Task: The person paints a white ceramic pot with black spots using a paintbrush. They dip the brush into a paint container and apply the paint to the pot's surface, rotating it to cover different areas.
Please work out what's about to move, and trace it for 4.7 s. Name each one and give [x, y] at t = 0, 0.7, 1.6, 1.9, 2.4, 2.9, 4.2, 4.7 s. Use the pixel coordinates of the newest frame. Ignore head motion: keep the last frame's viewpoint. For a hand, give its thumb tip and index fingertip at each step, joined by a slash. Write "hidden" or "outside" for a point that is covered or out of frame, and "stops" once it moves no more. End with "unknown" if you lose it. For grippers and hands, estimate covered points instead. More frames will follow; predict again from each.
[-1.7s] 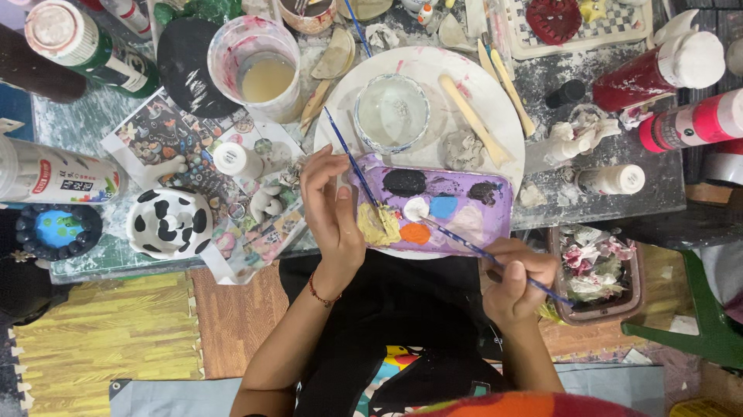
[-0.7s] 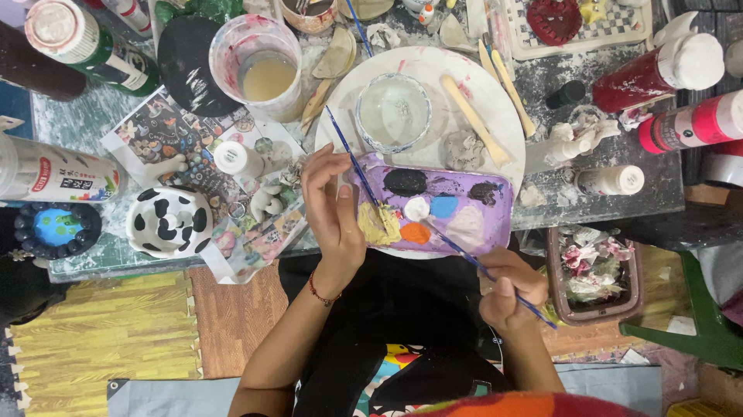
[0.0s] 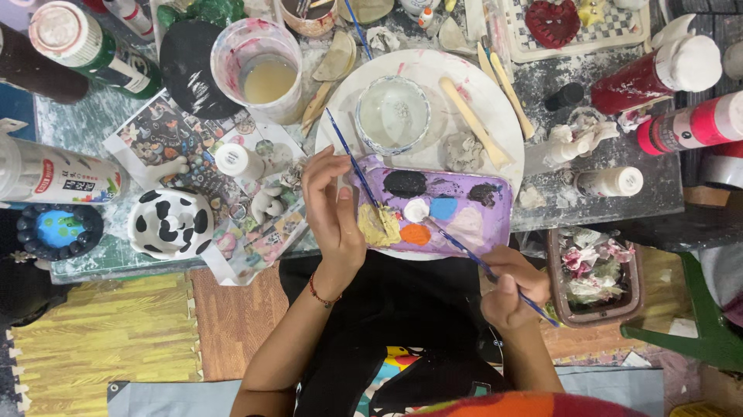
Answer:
white ceramic pot with black spots: [169, 224] [169, 224] [169, 224] [169, 224] [173, 212] [244, 243] [403, 255] [399, 254]
blue-handled paintbrush with white-smeared tip: [489, 269] [516, 252] [496, 221] [489, 222] [466, 234] [466, 265] [469, 337] [484, 356]
left hand: [344, 186]/[346, 165] [352, 190]/[349, 182] [273, 230]/[221, 209] [262, 230]/[207, 210] [213, 225]/[90, 224] [227, 309]/[199, 220] [341, 252]/[403, 215] [340, 252]/[403, 223]
right hand: [508, 279]/[499, 270] [558, 260]/[551, 258] [521, 223]/[515, 234] [515, 224]/[509, 231] [488, 235]/[488, 240] [506, 264]/[495, 261] [477, 352]/[480, 340] [492, 354]/[492, 345]

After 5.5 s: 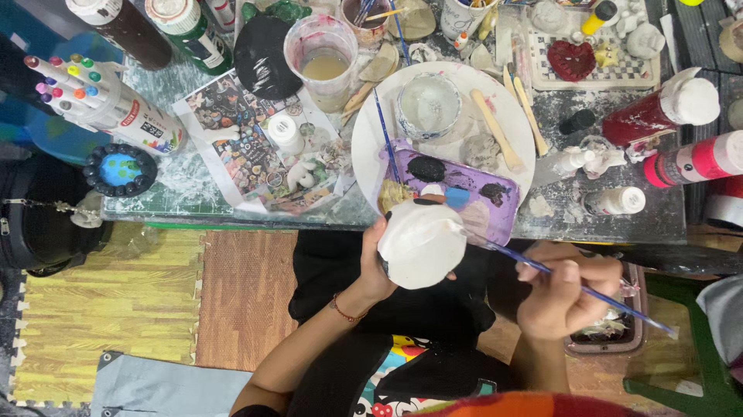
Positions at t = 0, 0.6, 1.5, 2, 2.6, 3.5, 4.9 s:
white ceramic pot with black spots: [421, 243] [424, 241] [408, 238] [409, 234] [406, 230] [412, 241] [359, 216]
blue-handled paintbrush with white-smeared tip: [563, 278] [484, 300] [499, 318] [461, 322] [457, 321] [534, 278] [498, 247]
left hand: [378, 219]/[436, 206] [381, 217]/[424, 208] [370, 235]/[405, 200] [361, 222]/[405, 202] [358, 211]/[404, 188] [366, 220]/[413, 211] [321, 218]/[346, 189]
right hand: [565, 265]/[562, 268] [478, 299]/[490, 309] [498, 320]/[506, 308] [471, 331]/[475, 326] [466, 334]/[470, 324] [548, 267]/[548, 267] [488, 234]/[502, 237]

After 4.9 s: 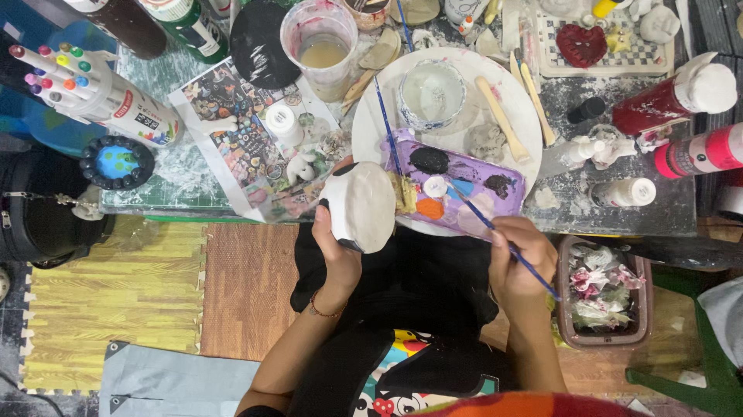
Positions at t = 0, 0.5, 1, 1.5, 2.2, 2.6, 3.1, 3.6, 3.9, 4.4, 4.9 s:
white ceramic pot with black spots: [358, 207] [357, 210] [415, 244] [416, 242] [419, 240] [420, 241] [419, 244] [421, 249] [418, 246] [403, 232] [407, 227]
blue-handled paintbrush with white-smeared tip: [502, 240] [506, 229] [508, 296] [501, 280] [500, 283] [501, 279] [515, 262] [537, 271] [510, 280] [485, 325] [467, 309]
left hand: [319, 210]/[344, 179] [315, 210]/[344, 180] [362, 214]/[415, 205] [367, 212]/[413, 207] [371, 211]/[416, 207] [371, 213]/[417, 210] [377, 225]/[418, 221] [381, 226]/[423, 224] [374, 224]/[415, 222] [353, 212]/[404, 200] [356, 206]/[405, 194]
right hand: [491, 226]/[506, 229] [517, 219]/[518, 226] [519, 295]/[529, 289] [509, 277]/[520, 273] [506, 276]/[517, 272] [511, 280]/[523, 272] [535, 253]/[531, 258] [553, 268]/[552, 271] [528, 280]/[531, 278] [487, 332]/[498, 335] [459, 310]/[466, 308]

